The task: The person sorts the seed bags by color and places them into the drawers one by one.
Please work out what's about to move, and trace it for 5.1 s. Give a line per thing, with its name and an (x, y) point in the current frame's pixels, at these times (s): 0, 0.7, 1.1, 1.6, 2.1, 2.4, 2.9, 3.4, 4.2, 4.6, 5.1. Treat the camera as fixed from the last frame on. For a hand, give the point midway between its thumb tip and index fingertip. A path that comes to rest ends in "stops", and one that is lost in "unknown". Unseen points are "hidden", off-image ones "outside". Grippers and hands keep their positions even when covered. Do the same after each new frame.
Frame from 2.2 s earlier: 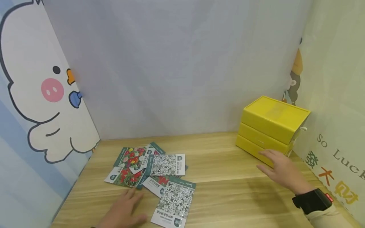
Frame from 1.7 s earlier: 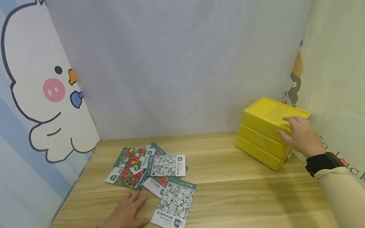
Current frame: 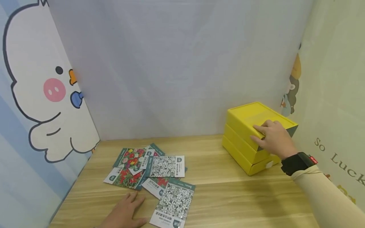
yellow drawer cabinet: (257, 137) (241, 138) (233, 138) (222, 137) (216, 135) (216, 131) stops
dark teal drawer: (291, 131) (267, 137) (256, 138) (244, 136) (235, 134) (220, 136) stops
right hand: (246, 131) (222, 133) (212, 133) (201, 132) (194, 130) (198, 127) (210, 121) (204, 121) (205, 118) stops

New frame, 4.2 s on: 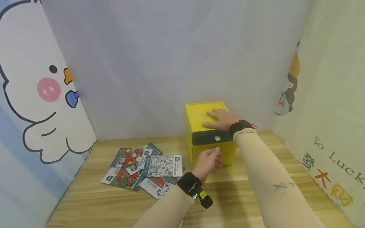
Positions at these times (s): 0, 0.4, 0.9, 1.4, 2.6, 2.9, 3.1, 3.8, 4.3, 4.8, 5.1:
dark teal drawer: (214, 137) (214, 137) (214, 137) (216, 135) (221, 139) (221, 142) (220, 142) (219, 144) (220, 148) (221, 152) (222, 154)
left hand: (217, 149) (217, 140) (217, 139) (218, 142) (221, 150) (222, 155) (221, 154) (220, 157) (221, 167) (223, 173) (224, 178)

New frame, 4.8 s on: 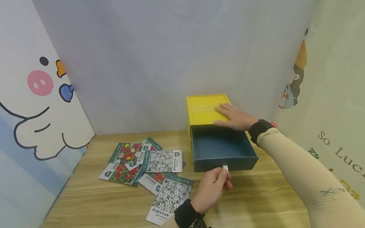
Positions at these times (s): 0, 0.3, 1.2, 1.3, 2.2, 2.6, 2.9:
white-flower seed bag: (170, 199) (170, 199) (170, 199) (170, 199) (170, 199) (178, 198) (179, 198)
left hand: (225, 171) (226, 175) (226, 180) (225, 184) (171, 197) (160, 201) (161, 204)

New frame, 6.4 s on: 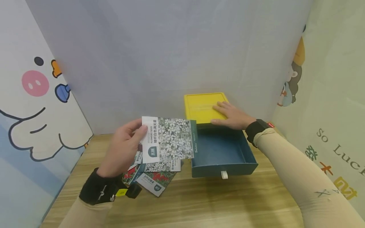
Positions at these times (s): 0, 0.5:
white-flower seed bag: (169, 139) (178, 143)
left hand: (149, 122) (160, 124)

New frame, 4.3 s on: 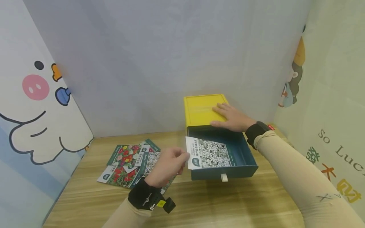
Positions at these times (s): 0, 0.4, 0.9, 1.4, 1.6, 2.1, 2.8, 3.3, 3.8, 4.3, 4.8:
white-flower seed bag: (209, 154) (213, 154) (216, 157) stops
white-flower seed bag: (152, 161) (152, 161) (152, 161) (152, 161) (152, 161) (152, 161) (152, 161) (161, 162) (161, 162) (160, 160) (159, 159)
left hand: (185, 157) (189, 155) (190, 156) (178, 149) (165, 147) (144, 155) (147, 162) (148, 165) (148, 165) (147, 166) (143, 163)

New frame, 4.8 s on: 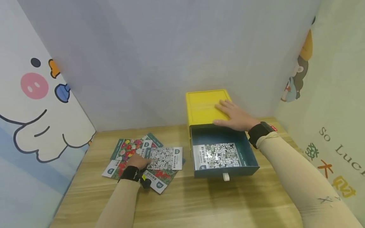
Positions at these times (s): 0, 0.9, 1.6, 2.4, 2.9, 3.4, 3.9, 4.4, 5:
white-flower seed bag: (163, 158) (165, 152) (169, 144) (165, 140) (165, 144) (176, 145) (182, 146) (185, 145) (194, 149)
left hand: (146, 158) (145, 151) (137, 145) (133, 142) (139, 141) (147, 141) (153, 140) (164, 140) (175, 143)

